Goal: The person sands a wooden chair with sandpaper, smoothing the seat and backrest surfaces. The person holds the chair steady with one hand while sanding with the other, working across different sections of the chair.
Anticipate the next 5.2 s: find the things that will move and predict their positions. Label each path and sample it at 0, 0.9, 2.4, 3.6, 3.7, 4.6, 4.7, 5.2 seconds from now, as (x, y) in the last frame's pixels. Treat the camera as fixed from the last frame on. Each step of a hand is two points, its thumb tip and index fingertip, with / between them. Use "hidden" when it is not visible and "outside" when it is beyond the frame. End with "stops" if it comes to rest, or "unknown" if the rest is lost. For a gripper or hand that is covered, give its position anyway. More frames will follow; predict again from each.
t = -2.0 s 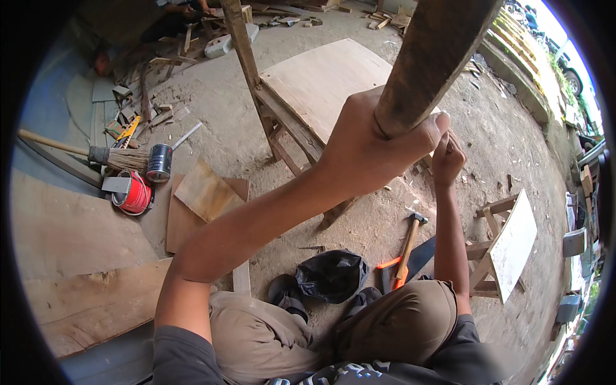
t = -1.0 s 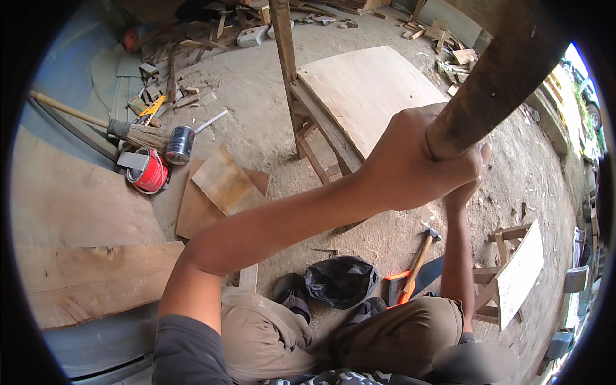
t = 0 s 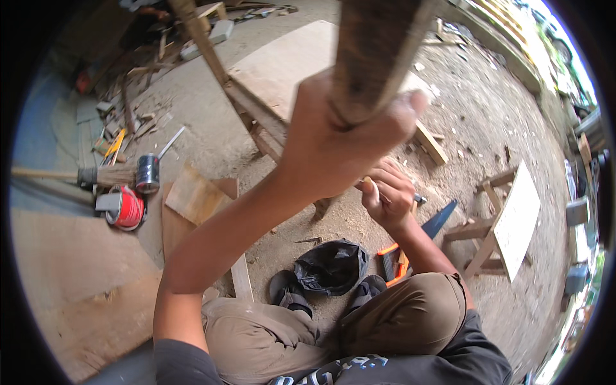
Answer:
folded piece of sandpaper: hidden (348, 176) (372, 123) (400, 108) (356, 140) hidden hidden hidden
left hand: (415, 109)/(391, 131) (395, 94)/(382, 104) (394, 85)/(381, 97) (388, 95)/(372, 102) (384, 100)/(367, 105) (407, 115)/(389, 114) (405, 114)/(386, 115) (411, 113)/(391, 111)
right hand: (375, 160)/(366, 159) (367, 155)/(356, 154) (377, 153)/(371, 134) (396, 130)/(392, 119) (358, 167)/(354, 153) (375, 154)/(369, 147) (362, 165)/(359, 160) (393, 140)/(383, 143)

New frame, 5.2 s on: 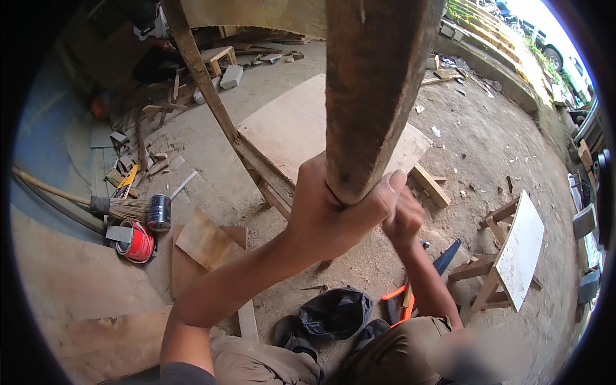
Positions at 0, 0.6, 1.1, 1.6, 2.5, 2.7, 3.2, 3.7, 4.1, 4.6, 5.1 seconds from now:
folded piece of sandpaper: hidden (414, 154) (416, 145) (405, 151) (446, 141) (451, 188) (372, 262) (376, 260) (379, 248) (404, 232) (431, 213)
left hand: (398, 180)/(380, 179) (405, 175)/(390, 180) (384, 169)/(369, 184) (378, 168)/(362, 175) (363, 163)/(351, 177) (346, 209)/(340, 198) (323, 212)/(340, 195) (402, 201)/(412, 178) (390, 131)/(381, 112) (350, 150)/(355, 126) (269, 64)/(382, 87)
right hand: (391, 194)/(382, 197) (417, 158)/(411, 168) (422, 152)/(416, 165) (409, 161)/(404, 174) (454, 153)/(443, 153) (463, 196)/(453, 190) (378, 261)/(371, 261) (385, 259)/(378, 260) (388, 247)/(380, 251) (416, 240)/(404, 236) (430, 260)/(423, 225)

